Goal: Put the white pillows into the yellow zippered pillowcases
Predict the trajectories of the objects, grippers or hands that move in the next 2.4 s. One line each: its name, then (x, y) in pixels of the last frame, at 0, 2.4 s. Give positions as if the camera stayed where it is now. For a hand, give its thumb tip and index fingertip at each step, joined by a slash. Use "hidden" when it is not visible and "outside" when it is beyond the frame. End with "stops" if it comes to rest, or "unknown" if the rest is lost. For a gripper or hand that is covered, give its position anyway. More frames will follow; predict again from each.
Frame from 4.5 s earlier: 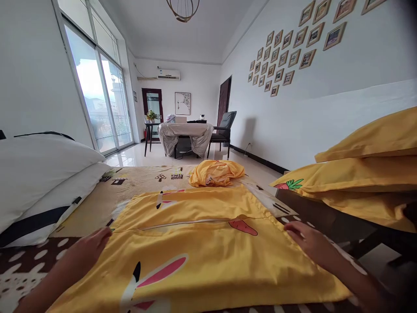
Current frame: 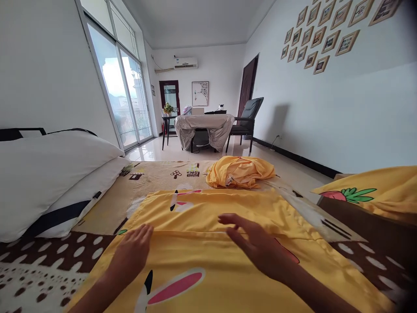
yellow rabbit-print zippered pillowcase: (212, 250) (210, 215)
left hand: (146, 243)/(155, 231) (191, 195)/(193, 188)
right hand: (213, 228)/(208, 214) (231, 188)/(230, 180)

